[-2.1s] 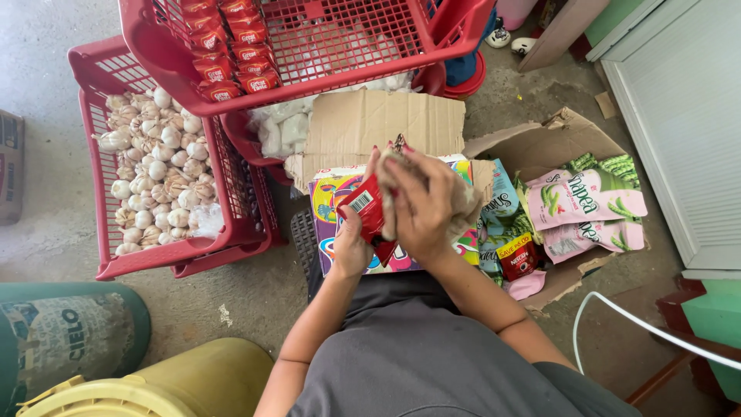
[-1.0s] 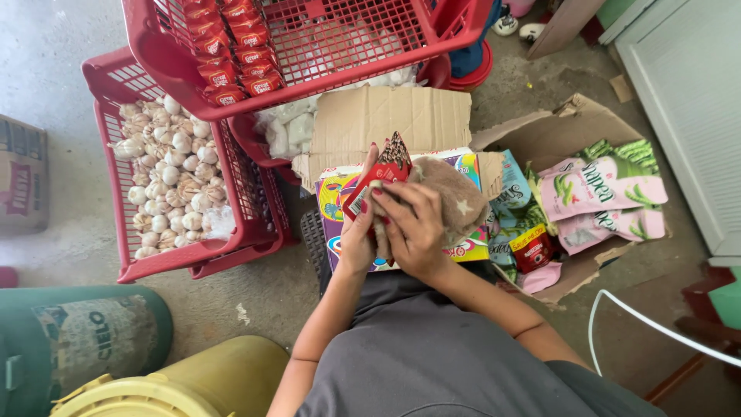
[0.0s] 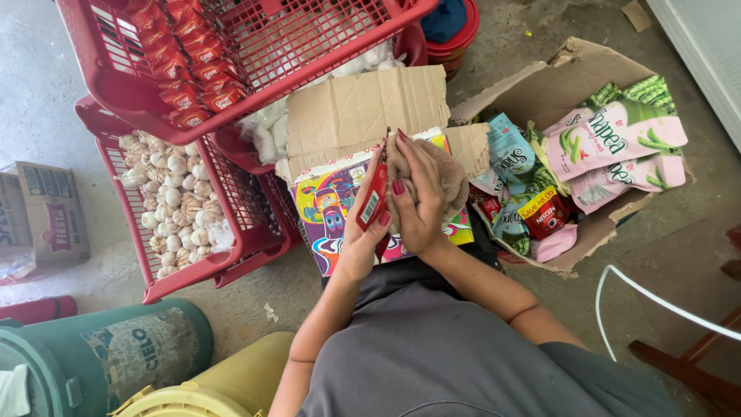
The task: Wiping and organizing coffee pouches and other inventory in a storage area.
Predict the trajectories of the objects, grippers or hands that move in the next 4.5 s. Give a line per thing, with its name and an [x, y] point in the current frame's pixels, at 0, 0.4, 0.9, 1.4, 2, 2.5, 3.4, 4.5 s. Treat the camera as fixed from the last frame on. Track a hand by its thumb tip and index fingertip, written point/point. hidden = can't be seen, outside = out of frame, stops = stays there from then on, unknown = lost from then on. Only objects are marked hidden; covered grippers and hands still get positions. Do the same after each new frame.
red Great Taste coffee pouch: [374, 192] [352, 174] [347, 185] [336, 173] [318, 168] [301, 165] [309, 167] [295, 156]
brown star-patterned cloth: [438, 183] [418, 189] [428, 170] [411, 166] [391, 167] [368, 177] [388, 168] [367, 181]
left hand: [392, 218]/[376, 154] [333, 190]/[349, 172] [336, 197]/[342, 171] [328, 182]/[327, 164] [290, 185]/[307, 160] [265, 194]/[287, 162] [266, 189]/[291, 156] [310, 179]/[314, 157]
right hand: [398, 183]/[402, 140] [361, 230]/[357, 192] [380, 163]/[380, 129] [408, 152]/[410, 135] [361, 176]/[358, 144] [349, 195]/[352, 154] [353, 163]/[361, 137] [339, 191]/[345, 142]

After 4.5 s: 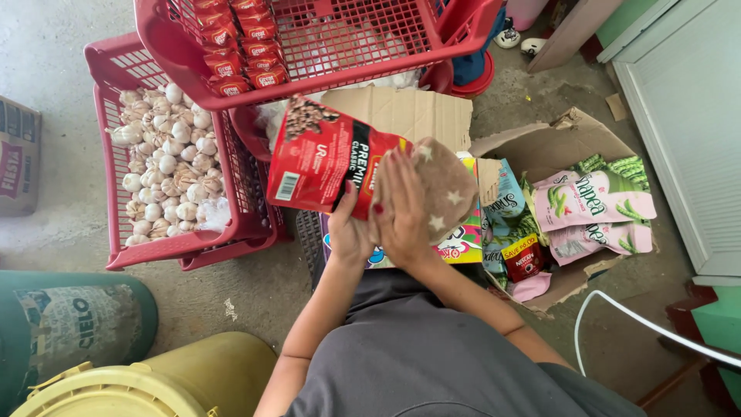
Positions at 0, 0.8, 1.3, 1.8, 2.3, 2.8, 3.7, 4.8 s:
red Great Taste coffee pouch: [338, 160] [298, 159] [385, 188] [446, 172] [410, 175] [410, 181] [388, 152] [390, 151]
brown star-patterned cloth: [434, 191] [429, 210] [393, 263] stops
left hand: [348, 184]/[354, 164] [306, 175]/[303, 157] [362, 194]/[365, 174] [336, 181]/[358, 173] [401, 202]/[394, 184] [400, 206]/[396, 190] [397, 214]/[389, 197] [397, 210]/[389, 191]
right hand: [383, 199]/[398, 156] [412, 195]/[411, 165] [427, 194]/[453, 139] [438, 179]/[445, 161] [424, 172]/[422, 152] [419, 177]/[421, 161] [405, 211]/[411, 180] [408, 206]/[412, 183]

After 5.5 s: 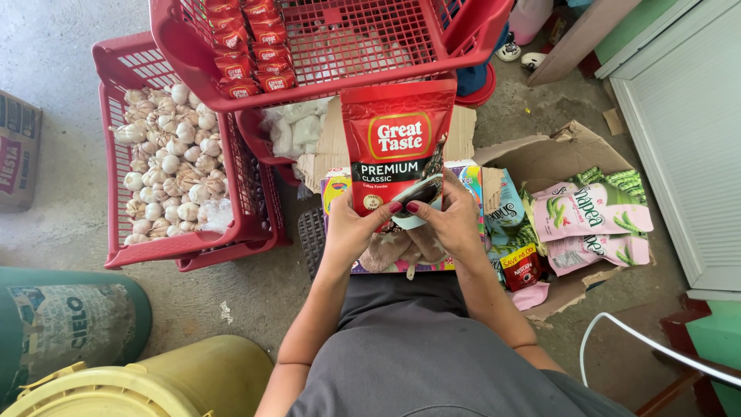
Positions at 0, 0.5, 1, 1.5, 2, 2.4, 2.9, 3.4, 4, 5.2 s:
red Great Taste coffee pouch: [397, 156] [396, 160] [400, 173] [399, 178] [398, 180] [402, 186] [410, 200] [402, 166] [388, 154] [417, 161]
brown star-patterned cloth: [402, 247] [402, 247] [402, 247] [402, 247] [402, 247] [402, 247] [402, 247] [402, 247] [402, 247] [405, 219]
left hand: [397, 205]/[389, 193] [395, 204]/[385, 189] [396, 209]/[386, 186] [398, 209]/[388, 190] [397, 207]/[389, 191] [397, 208]/[388, 191] [401, 219]/[389, 192] [371, 201]/[366, 168] [348, 207]/[354, 176] [381, 226]/[384, 182]
right hand: [409, 206]/[412, 186] [410, 208]/[414, 190] [408, 212]/[414, 190] [409, 213]/[413, 199] [409, 213]/[414, 201] [410, 211]/[412, 193] [419, 213]/[423, 188] [403, 225]/[406, 209] [416, 211]/[416, 196] [408, 253]/[403, 213]

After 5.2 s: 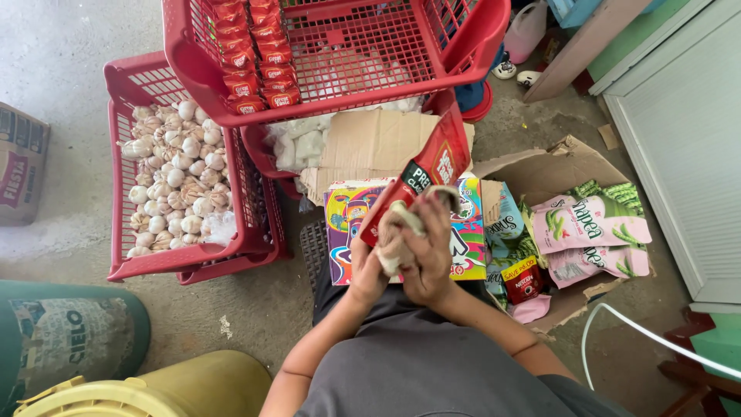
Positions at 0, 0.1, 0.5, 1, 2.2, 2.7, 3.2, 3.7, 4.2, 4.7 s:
red Great Taste coffee pouch: [417, 176] [420, 173] [408, 174] [426, 195] [424, 186] [427, 185] [403, 169] [408, 170] [369, 175] [371, 178]
brown star-patterned cloth: [408, 227] [417, 217] [412, 218] [455, 178] [445, 195] [452, 185] [431, 207] [415, 260] [416, 261] [439, 225]
left hand: [384, 238]/[386, 197] [395, 239]/[390, 189] [418, 263]/[387, 182] [434, 255]/[415, 200] [435, 251]/[421, 197] [436, 252]/[423, 197] [402, 248]/[390, 180] [393, 213]/[355, 167] [380, 213]/[375, 193] [358, 210]/[366, 188]
right hand: [410, 265]/[404, 225] [418, 241]/[418, 204] [415, 245]/[423, 209] [453, 195]/[459, 168] [447, 214]/[452, 178] [450, 197]/[458, 167] [423, 248]/[439, 193] [437, 222]/[462, 195] [415, 222]/[440, 188] [410, 246]/[414, 233]

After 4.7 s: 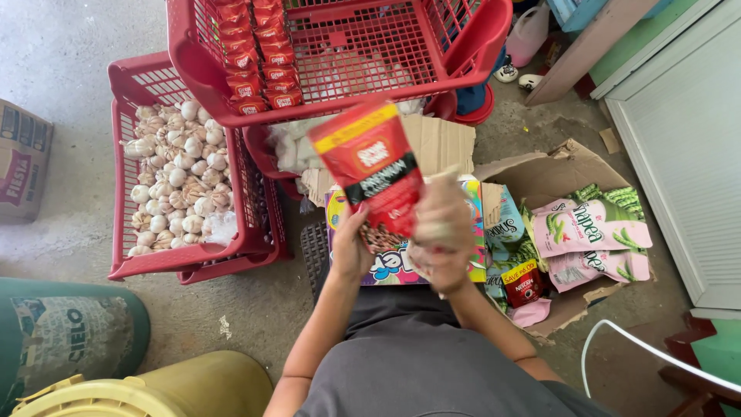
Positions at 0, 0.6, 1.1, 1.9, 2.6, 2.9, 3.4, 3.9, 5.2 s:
red Great Taste coffee pouch: [373, 176] [395, 184] [406, 168] [382, 180] [358, 197] [327, 202] [364, 219] [391, 197] [390, 173]
brown star-patterned cloth: [440, 222] [415, 202] [396, 211] [390, 220] [379, 227] [424, 231] [419, 272] stops
left hand: [360, 208]/[368, 187] [357, 209]/[381, 176] [368, 216]/[381, 192] [343, 204]/[369, 187] [329, 201]/[349, 185] [290, 199]/[302, 177] [331, 207]/[339, 185] [393, 231]/[388, 213] [401, 232]/[384, 210]
right hand: [411, 244]/[416, 230] [413, 202]/[419, 169] [374, 242]/[380, 203] [379, 251]/[376, 209] [375, 259]/[359, 224] [427, 222]/[426, 179] [395, 242]/[396, 195] [410, 223]/[414, 204] [411, 232]/[413, 218]

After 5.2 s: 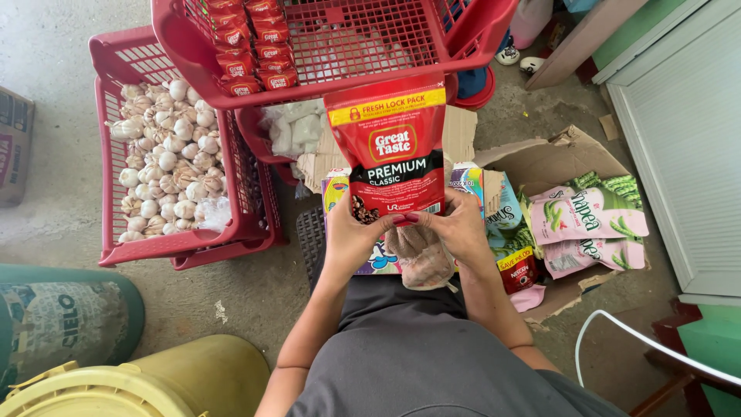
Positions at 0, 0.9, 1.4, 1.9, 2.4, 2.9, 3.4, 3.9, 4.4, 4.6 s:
red Great Taste coffee pouch: [391, 153] [402, 157] [386, 150] [409, 177] [396, 187] [378, 184] [382, 193] [388, 191] [372, 172] [375, 171]
left hand: [402, 214]/[385, 192] [401, 214]/[390, 199] [390, 206]/[383, 189] [393, 202]/[387, 184] [359, 185]/[374, 176] [374, 205]/[374, 159] [346, 188]/[376, 170] [345, 188]/[378, 164] [333, 166]/[371, 152] [338, 158]/[376, 149]
right hand: [411, 215]/[414, 200] [411, 210]/[415, 197] [411, 212]/[410, 200] [418, 208]/[420, 188] [412, 213]/[413, 195] [400, 234]/[398, 192] [392, 223]/[393, 159] [355, 228]/[363, 167] [427, 188]/[425, 151] [417, 190]/[404, 164]

